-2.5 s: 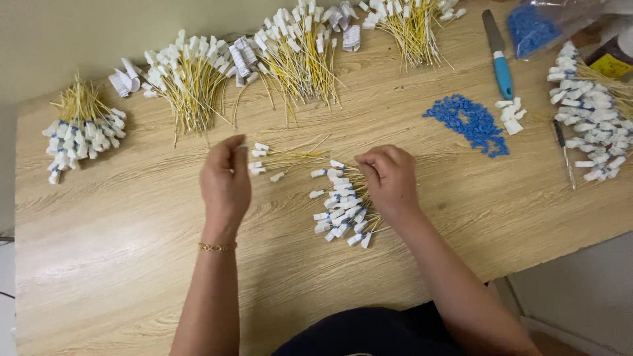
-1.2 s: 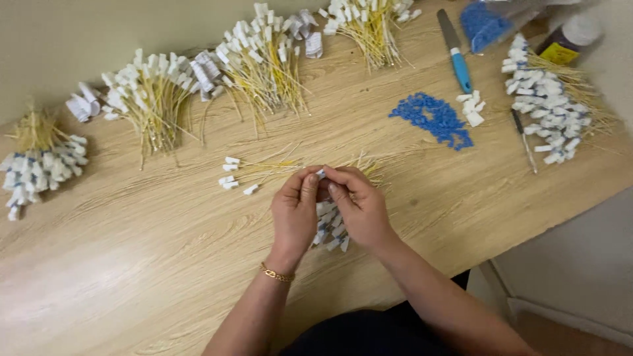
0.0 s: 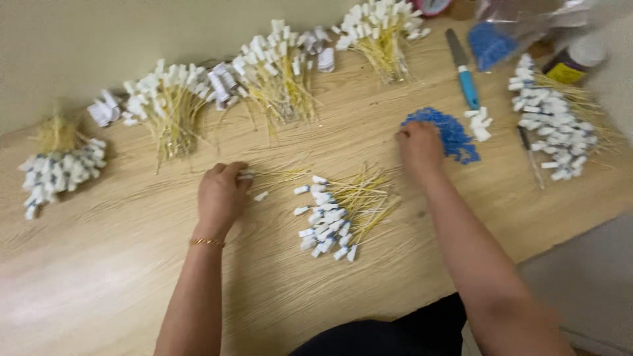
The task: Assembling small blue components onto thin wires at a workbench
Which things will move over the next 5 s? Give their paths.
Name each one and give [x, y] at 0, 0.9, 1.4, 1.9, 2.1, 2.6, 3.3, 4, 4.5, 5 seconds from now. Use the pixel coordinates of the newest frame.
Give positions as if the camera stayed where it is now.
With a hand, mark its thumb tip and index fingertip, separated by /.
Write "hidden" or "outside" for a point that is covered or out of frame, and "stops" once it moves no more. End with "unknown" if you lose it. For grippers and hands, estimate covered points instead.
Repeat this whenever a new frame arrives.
yellow wire with white connector: hidden [342, 164] [347, 162] [352, 157] [350, 159] [344, 178] [347, 179] [334, 181] hidden hidden
yellow wire with white connector: [269, 174] [269, 174] [269, 174] [269, 174] [269, 174] [269, 174] [269, 174] [269, 174] [262, 174] [255, 175]
left hand: [248, 182]/[245, 168] [327, 187]/[323, 171] [332, 188]/[331, 172] [334, 186]/[334, 169] [340, 188]/[338, 171] [334, 185]/[332, 168] [338, 187]/[338, 172] [317, 196]/[323, 188] [248, 167]/[245, 163] [242, 176]/[239, 170]
right hand: [400, 135]/[402, 134] [340, 171]/[339, 162] [342, 173]/[337, 172] [344, 174]/[338, 168] [349, 168]/[344, 165] [347, 181]/[339, 168] [346, 188]/[339, 174] [406, 137]/[409, 132] [398, 127]/[403, 124] [390, 127]/[391, 130]

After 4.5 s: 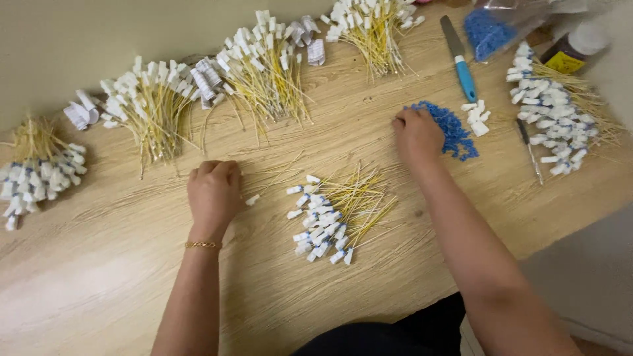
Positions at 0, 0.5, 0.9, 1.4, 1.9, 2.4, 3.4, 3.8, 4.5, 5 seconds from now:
yellow wire with white connector: [253, 176] [245, 179] [272, 159] [343, 160] [353, 158] [350, 166] hidden hidden hidden hidden
yellow wire with white connector: [272, 188] [272, 188] [272, 188] [272, 188] [272, 188] [272, 188] [272, 188] [272, 188] [290, 185] [303, 184]
small blue clip: hidden [388, 125] [358, 164] [330, 183] [333, 179] [332, 178] hidden hidden hidden hidden
left hand: [238, 170]/[235, 165] [232, 180]/[229, 173] [248, 178]/[246, 169] [309, 185]/[307, 170] [319, 189]/[326, 180] [316, 185]/[325, 175] [228, 187]/[222, 173] [240, 190]/[234, 184] [248, 194]/[240, 191] [291, 196]/[286, 180]
right hand: [394, 122]/[399, 119] [386, 124]/[387, 127] [362, 165]/[354, 156] [332, 189]/[334, 179] [337, 179]/[335, 170] [338, 188]/[327, 171] [397, 123]/[402, 125] [394, 133]/[394, 138] [360, 177]/[353, 177] [329, 187]/[323, 187]

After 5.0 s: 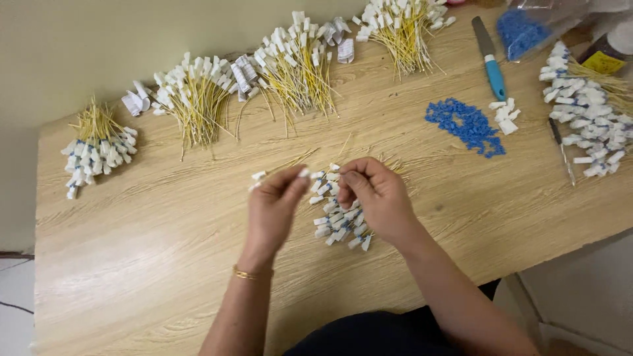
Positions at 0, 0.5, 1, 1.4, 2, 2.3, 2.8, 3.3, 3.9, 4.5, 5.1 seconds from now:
yellow wire with white connector: [322, 170] [370, 150] [374, 154] [371, 153] [370, 155] [375, 156] [359, 182] hidden hidden hidden hidden
yellow wire with white connector: [282, 173] [282, 173] [282, 173] [282, 173] [282, 173] [282, 173] [282, 173] [277, 172] [269, 176] [346, 140] [363, 147]
left hand: [311, 179]/[307, 166] [347, 183]/[346, 173] [347, 183]/[348, 174] [349, 183]/[350, 176] [347, 182]/[348, 176] [345, 182]/[349, 179] [343, 190]/[341, 185] [260, 186]/[251, 171] [263, 186]/[258, 178] [316, 170]/[313, 160] [336, 174]/[336, 162]
right hand: [346, 173]/[341, 172] [353, 169]/[349, 170] [357, 170]/[349, 175] [360, 168]/[354, 168] [359, 182]/[349, 168] [358, 189]/[348, 174] [424, 137]/[426, 127] [428, 132]/[424, 127] [411, 138]/[412, 134] [336, 168]/[337, 158] [344, 172]/[340, 158]

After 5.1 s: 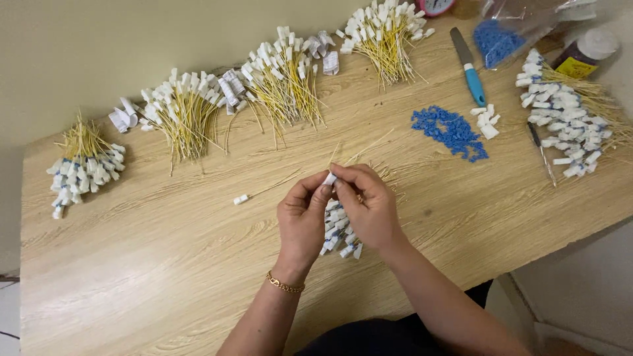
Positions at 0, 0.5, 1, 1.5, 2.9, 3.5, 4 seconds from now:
yellow wire with white connector: [353, 159] [345, 185] hidden hidden hidden hidden hidden
yellow wire with white connector: [265, 189] [265, 189] [262, 188] [255, 162] [358, 172] [371, 156] [350, 177]
small blue clip: hidden hidden hidden hidden [356, 175] [352, 177] [334, 178]
left hand: [328, 185]/[328, 173] [337, 193]/[335, 186] [243, 203]/[238, 194] [243, 190]/[240, 184] [344, 186]/[339, 171] [348, 190]/[344, 173] [327, 187]/[324, 178]
right hand: [336, 182]/[332, 169] [349, 195]/[343, 183] [425, 143]/[422, 137] [416, 144]/[413, 137] [355, 179]/[358, 170] [351, 186]/[349, 170] [384, 190]/[382, 176]

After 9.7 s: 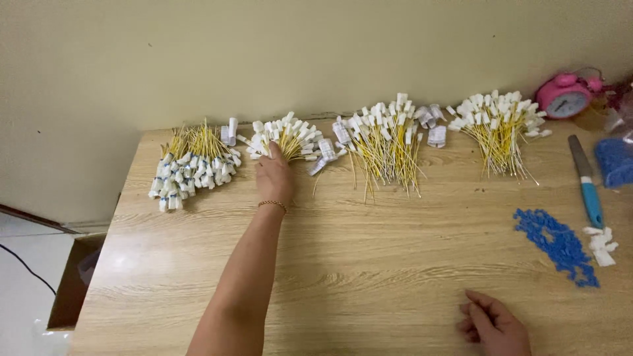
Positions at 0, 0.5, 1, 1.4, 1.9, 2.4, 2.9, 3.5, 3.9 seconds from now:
bundle of yellow wires with white connectors: [283, 141] [286, 161] [286, 160] [286, 161] [288, 161] [293, 186] [280, 213] [321, 268] [384, 286]
folded white paper label: [318, 166] [318, 166] [318, 166] [318, 166] [318, 166] [318, 166] [346, 218] [339, 172] [342, 174]
left hand: [277, 173]/[270, 144] [279, 189]/[270, 160] [276, 182]/[271, 162] [275, 185]/[269, 162] [276, 184]/[271, 161] [280, 212]/[276, 185] [267, 250]/[263, 214] [296, 291]/[306, 262] [356, 300]/[373, 275]
right hand: [473, 307]/[468, 293] [467, 306]/[463, 293] [307, 212]/[303, 195] [357, 172]/[357, 169] [353, 166]/[357, 167] [335, 203]/[336, 174] [353, 217]/[352, 208] [340, 175]/[341, 168] [450, 289]/[446, 284]

